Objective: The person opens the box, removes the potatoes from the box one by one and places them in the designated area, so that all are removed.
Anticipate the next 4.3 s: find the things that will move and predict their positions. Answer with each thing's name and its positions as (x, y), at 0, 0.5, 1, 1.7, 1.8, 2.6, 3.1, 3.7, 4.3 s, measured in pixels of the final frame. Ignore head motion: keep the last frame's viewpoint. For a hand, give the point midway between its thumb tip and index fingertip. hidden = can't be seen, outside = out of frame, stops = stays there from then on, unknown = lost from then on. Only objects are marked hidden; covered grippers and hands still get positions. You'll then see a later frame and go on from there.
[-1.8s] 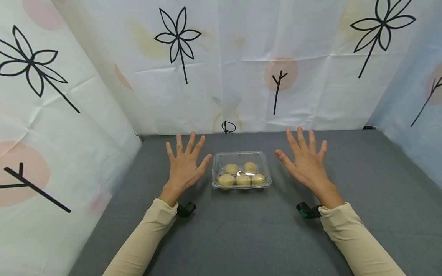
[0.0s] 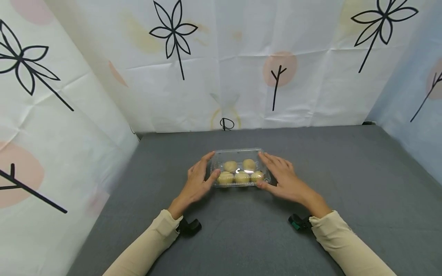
left hand: (216, 161) (221, 169) (222, 171) (222, 171) (222, 170) (221, 170) (220, 169) (217, 169) (215, 168)

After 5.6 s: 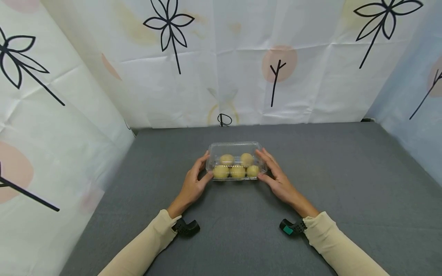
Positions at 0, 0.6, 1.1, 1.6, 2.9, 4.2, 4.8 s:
right hand: (257, 164) (258, 158) (259, 149) (259, 138) (254, 133) (258, 140) (256, 156)

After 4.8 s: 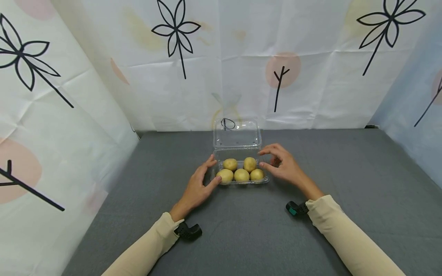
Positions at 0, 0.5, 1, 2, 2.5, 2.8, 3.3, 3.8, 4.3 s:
small yellow potato: (257, 175) (257, 175) (257, 175) (256, 174) (255, 172) (257, 170) (257, 167) (253, 171) (242, 180)
right hand: (259, 160) (253, 171) (250, 174) (248, 175) (250, 170) (253, 168) (253, 167) (247, 171) (237, 179)

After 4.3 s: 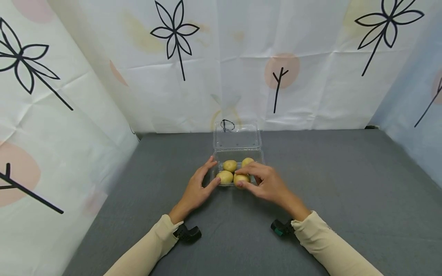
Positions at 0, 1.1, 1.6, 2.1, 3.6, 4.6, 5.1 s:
small yellow potato: (242, 181) (228, 200) (227, 204) (228, 206) (226, 203) stops
right hand: (236, 181) (220, 202) (220, 205) (219, 209) (221, 206) stops

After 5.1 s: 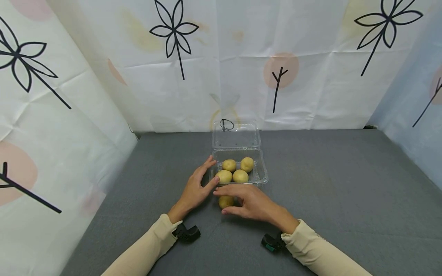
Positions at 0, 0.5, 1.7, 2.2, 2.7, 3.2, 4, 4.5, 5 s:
right hand: (217, 205) (221, 198) (237, 173) (243, 170) (246, 170) (249, 168) (248, 164) stops

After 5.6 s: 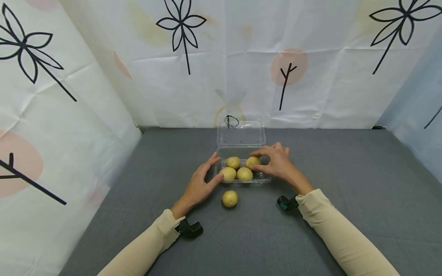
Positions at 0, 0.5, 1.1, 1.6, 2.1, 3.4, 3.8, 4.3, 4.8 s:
small yellow potato: (253, 163) (252, 163) (252, 164) (253, 162) (255, 160) (258, 164) (257, 165) (254, 168) (247, 177)
right hand: (250, 163) (248, 163) (249, 163) (250, 162) (253, 159) (257, 164) (256, 166) (254, 170) (246, 178)

